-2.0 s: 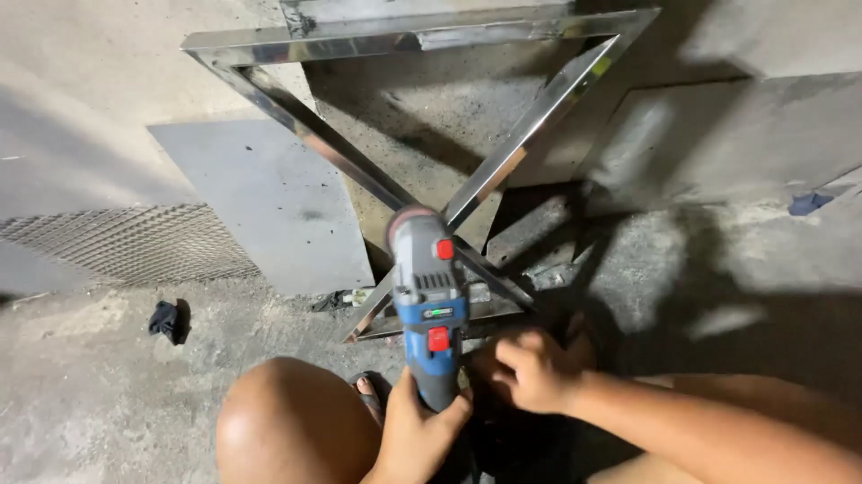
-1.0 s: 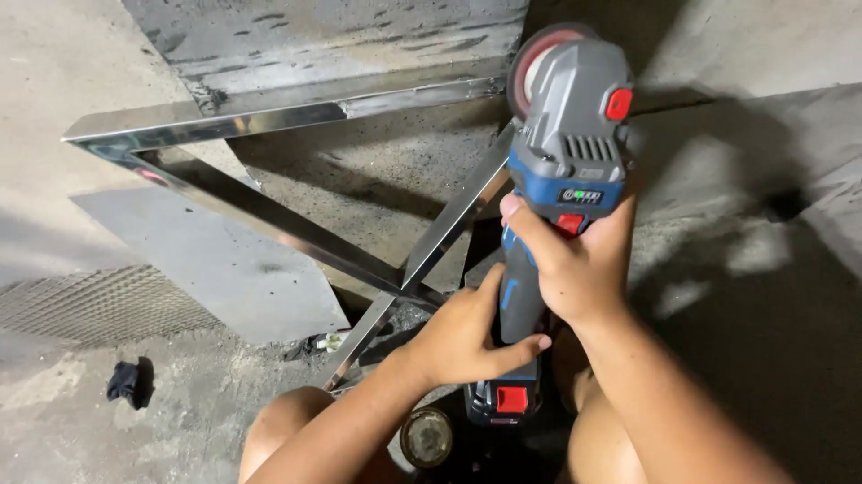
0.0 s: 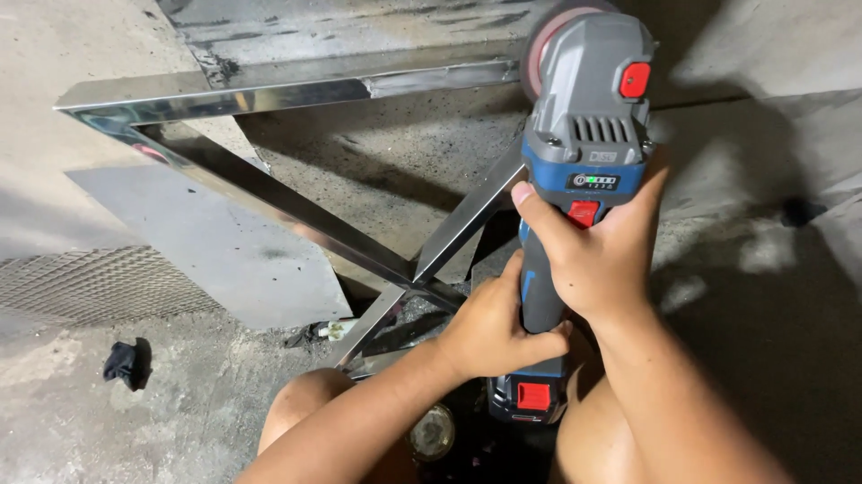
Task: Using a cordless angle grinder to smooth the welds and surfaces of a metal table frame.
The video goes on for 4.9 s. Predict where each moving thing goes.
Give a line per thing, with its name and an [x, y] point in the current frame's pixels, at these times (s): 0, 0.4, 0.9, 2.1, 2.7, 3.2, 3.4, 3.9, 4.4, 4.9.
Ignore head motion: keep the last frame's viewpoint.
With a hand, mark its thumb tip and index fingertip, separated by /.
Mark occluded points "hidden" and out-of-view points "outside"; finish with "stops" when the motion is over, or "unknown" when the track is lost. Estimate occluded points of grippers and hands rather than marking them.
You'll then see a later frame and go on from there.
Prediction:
blue and gray cordless angle grinder: [575, 200] [574, 201] [570, 209] [520, 207] [512, 213] [539, 219] [524, 224] [534, 228] [507, 232] [506, 230]
left hand: [560, 339]/[541, 257] [559, 341]/[538, 261] [552, 344]/[533, 268] [525, 329]/[510, 273] [523, 330]/[500, 268] [515, 339]/[499, 290] [521, 333]/[496, 280] [521, 338]/[494, 271] [529, 327]/[499, 274] [529, 323]/[499, 272]
right hand: [529, 194]/[598, 147] [526, 195]/[597, 149] [525, 203]/[596, 160] [473, 202]/[547, 146] [464, 211]/[532, 138] [491, 210]/[562, 165] [479, 216]/[550, 157] [493, 218]/[562, 174] [464, 228]/[532, 167] [462, 224]/[531, 160]

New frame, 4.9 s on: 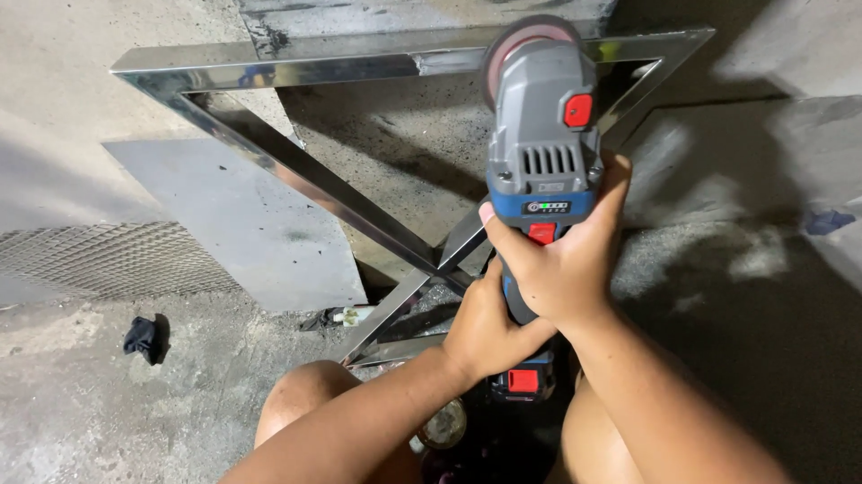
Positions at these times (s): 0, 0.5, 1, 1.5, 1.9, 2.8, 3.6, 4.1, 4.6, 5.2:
blue and gray cordless angle grinder: [539, 222] [534, 217] [571, 228] [550, 231] [580, 218] [595, 207] [575, 201] [570, 200] [548, 202] [534, 202]
left hand: [554, 317]/[524, 265] [552, 311]/[524, 255] [546, 329]/[519, 269] [557, 323]/[532, 272] [537, 324]/[518, 273] [567, 316]/[532, 259] [559, 313]/[523, 269] [541, 311]/[511, 267] stops
right hand: [496, 214]/[574, 151] [494, 209]/[569, 151] [534, 217]/[614, 167] [510, 223]/[594, 155] [540, 209]/[619, 164] [555, 195]/[629, 148] [531, 189]/[613, 131] [528, 186]/[600, 142] [504, 192]/[580, 128] [488, 199]/[554, 130]

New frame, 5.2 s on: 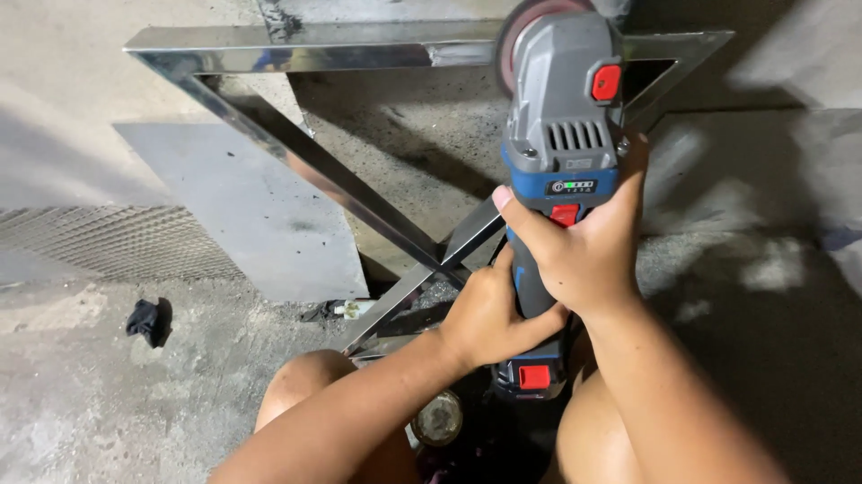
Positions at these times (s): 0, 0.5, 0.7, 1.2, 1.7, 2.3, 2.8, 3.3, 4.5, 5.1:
blue and gray cordless angle grinder: [558, 202] [543, 197] [540, 198] [529, 203] [501, 192] [510, 204] [510, 207] [523, 216] [503, 228] [507, 223]
right hand: [512, 197]/[585, 129] [498, 194]/[575, 121] [494, 198]/[568, 122] [485, 202]/[558, 120] [457, 196]/[518, 110] [464, 206]/[528, 121] [466, 207]/[535, 126] [477, 214]/[544, 142] [464, 228]/[522, 150] [466, 219]/[541, 141]

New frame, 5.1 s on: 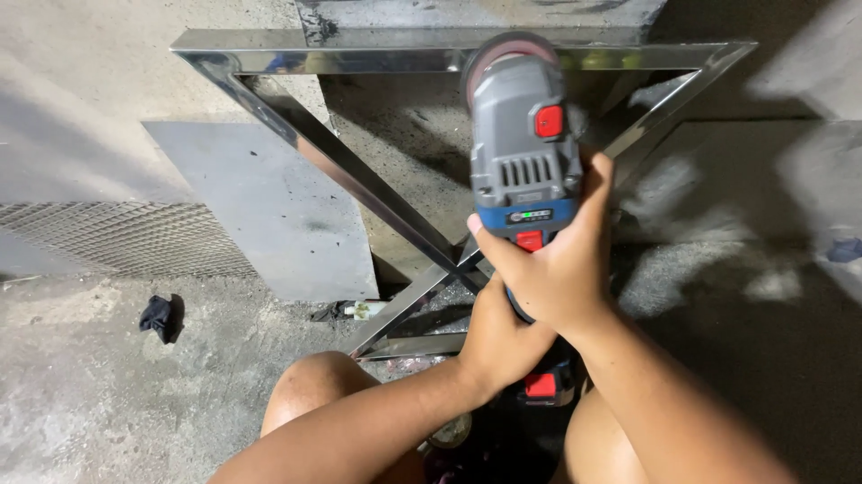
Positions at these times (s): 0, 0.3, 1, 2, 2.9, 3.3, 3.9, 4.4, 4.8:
blue and gray cordless angle grinder: [525, 230] [524, 229] [547, 213] [540, 223] [535, 230] [518, 228] [543, 238] [572, 237] [571, 227]
left hand: [558, 313]/[542, 278] [551, 310]/[535, 272] [560, 304]/[531, 260] [560, 313]/[539, 280] [561, 317]/[540, 277] [556, 312]/[541, 274] [569, 323]/[545, 285] [574, 325]/[544, 287] [570, 315]/[543, 278]
right hand: [486, 225]/[565, 151] [485, 217]/[558, 152] [502, 207]/[585, 137] [495, 218]/[572, 157] [493, 224]/[564, 166] [478, 224]/[545, 165] [505, 233]/[573, 173] [532, 225]/[607, 182] [531, 213]/[609, 166]

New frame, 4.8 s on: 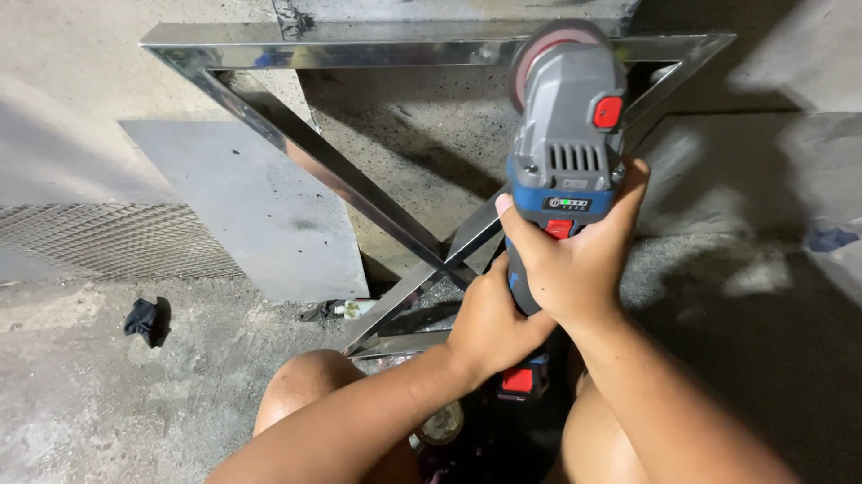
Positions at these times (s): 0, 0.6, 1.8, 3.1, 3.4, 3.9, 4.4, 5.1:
blue and gray cordless angle grinder: [555, 218] [573, 205] [607, 202] [604, 204] [571, 220] [561, 223] [574, 222] [592, 222]
left hand: [556, 306]/[530, 270] [559, 304]/[522, 271] [577, 313]/[544, 276] stops
right hand: [515, 205]/[590, 156] [530, 191]/[615, 140] [563, 193]/[647, 146] [538, 190]/[596, 151] [526, 216]/[555, 179] [521, 214]/[557, 172] [538, 212]/[569, 178] [543, 211]/[604, 169]

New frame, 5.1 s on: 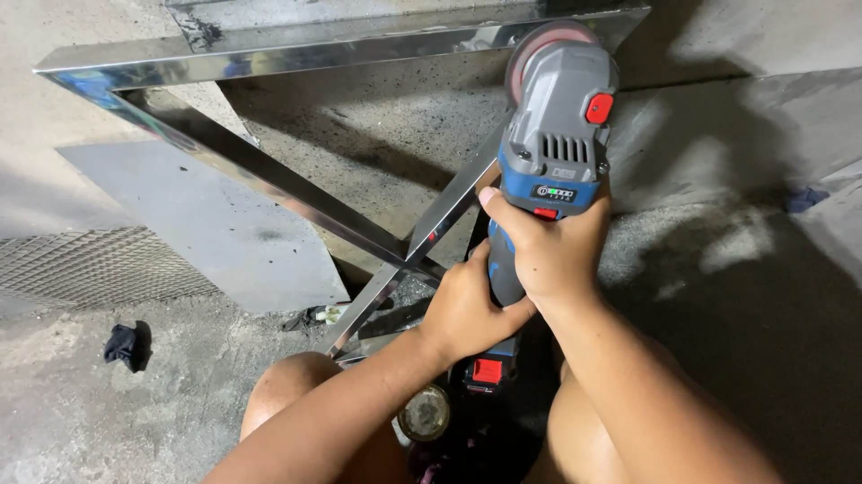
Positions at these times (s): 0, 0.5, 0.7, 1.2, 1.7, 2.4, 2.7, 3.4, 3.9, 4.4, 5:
blue and gray cordless angle grinder: [541, 204] [546, 196] [532, 203] [533, 204] [522, 201] [529, 202] [512, 206] [513, 213] [524, 208] [513, 206] [519, 190]
right hand: [489, 198]/[542, 150] [487, 183]/[515, 155] [475, 201]/[513, 155] [471, 206]/[501, 157] [467, 202]/[499, 151] [475, 196]/[518, 143] [464, 208]/[489, 156] [462, 216]/[485, 171] [462, 211]/[493, 164] [459, 212]/[481, 161] [471, 191]/[493, 150]

